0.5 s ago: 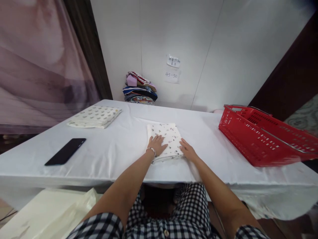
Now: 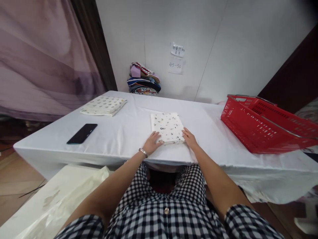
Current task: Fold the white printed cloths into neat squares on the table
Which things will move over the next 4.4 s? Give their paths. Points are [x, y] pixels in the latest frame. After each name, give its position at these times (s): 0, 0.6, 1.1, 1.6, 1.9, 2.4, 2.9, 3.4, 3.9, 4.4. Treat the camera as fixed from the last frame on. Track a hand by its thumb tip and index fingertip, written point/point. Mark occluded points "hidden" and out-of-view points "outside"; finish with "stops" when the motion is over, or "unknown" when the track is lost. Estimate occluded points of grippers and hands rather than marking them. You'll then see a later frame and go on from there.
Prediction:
left hand: [162, 142]/[161, 136] [154, 143]/[156, 137] [151, 144]/[152, 139] [155, 142]/[155, 140] [155, 140]/[155, 141] [154, 140]/[155, 141] [154, 140]/[155, 140] [153, 143]/[157, 143] stops
right hand: [183, 134]/[181, 130] [181, 136]/[179, 133] [181, 137]/[180, 134] [175, 143]/[174, 139] stops

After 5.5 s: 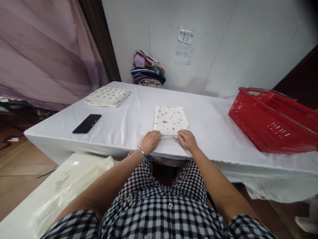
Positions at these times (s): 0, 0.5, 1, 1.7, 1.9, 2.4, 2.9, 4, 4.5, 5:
left hand: [160, 139]/[162, 137] [160, 138]/[163, 134] [169, 142]/[172, 133] [163, 142]/[164, 134] [164, 134]/[163, 129] [165, 131]/[165, 124] [164, 125]/[163, 119] [161, 119]/[161, 117] [161, 119]/[161, 118] [160, 119]/[159, 115]
right hand: [180, 136]/[177, 133] [179, 138]/[176, 134] [179, 138]/[174, 134] [183, 140]/[180, 134] [181, 137]/[180, 131] [176, 133]/[176, 129] [175, 121]/[177, 118] [183, 110]/[183, 113] stops

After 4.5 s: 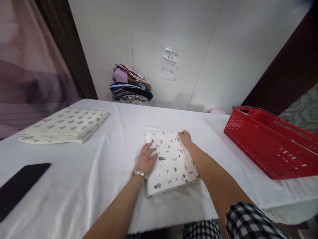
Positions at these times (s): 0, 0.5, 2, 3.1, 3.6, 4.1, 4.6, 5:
white folded cloth with small colorful prints: [169, 161] [169, 160] [170, 154] stops
left hand: [156, 153]/[156, 150] [155, 153]/[153, 147] [154, 155]/[157, 148] [154, 154]/[157, 148] [154, 155]/[157, 148] [154, 155]/[157, 149] [154, 153]/[152, 145] [155, 153]/[149, 144]
right hand: [179, 132]/[180, 135] [178, 132]/[180, 133] [166, 136]/[171, 130] [184, 165]/[186, 153] [159, 148]/[161, 138] [153, 142]/[155, 135] [189, 159]/[190, 150] [185, 160]/[188, 147]

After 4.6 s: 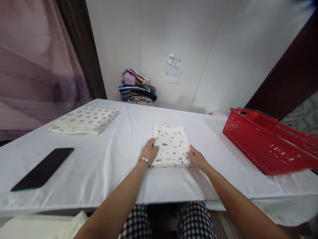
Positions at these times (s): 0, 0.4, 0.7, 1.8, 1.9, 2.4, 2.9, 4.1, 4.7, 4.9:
left hand: [157, 146]/[156, 139] [157, 146]/[153, 138] [155, 144]/[151, 139] [162, 155]/[164, 153] [162, 154]/[164, 153] [160, 155]/[163, 155] [163, 155]/[165, 155] [160, 157]/[166, 156] [164, 157]/[165, 156] [163, 156]/[165, 157]
right hand: [188, 153]/[190, 145] [184, 153]/[187, 143] [184, 150]/[188, 142] [190, 157]/[185, 155] [189, 157]/[185, 155] [190, 156]/[185, 155] [188, 158]/[183, 156] stops

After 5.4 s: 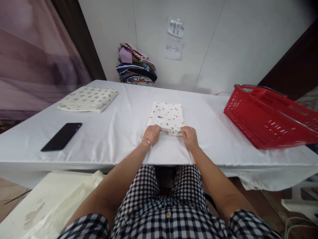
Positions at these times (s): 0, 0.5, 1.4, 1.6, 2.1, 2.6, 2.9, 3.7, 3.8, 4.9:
left hand: [158, 131]/[161, 131] [160, 133]/[163, 131] [162, 133]/[163, 132] [162, 133]/[164, 132] [161, 131]/[163, 131] [163, 133]/[164, 132] [164, 133]/[166, 131] [162, 132]/[166, 129] [161, 131]/[166, 129] [159, 133]/[165, 130]

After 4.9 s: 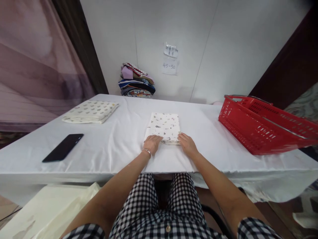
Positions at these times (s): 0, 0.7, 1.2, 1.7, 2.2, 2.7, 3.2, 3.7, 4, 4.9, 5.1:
left hand: [157, 141]/[163, 138] [169, 144]/[173, 139] [173, 134]/[173, 132] [175, 138]/[175, 133] unknown
right hand: [181, 141]/[176, 138] [177, 138]/[173, 131] [172, 135]/[171, 131] [179, 118]/[177, 118] [176, 117]/[176, 118] [177, 117]/[178, 119] [176, 116]/[177, 116] [176, 116]/[177, 116] [178, 116]/[176, 116] [163, 118]/[167, 115] [167, 119]/[170, 116]

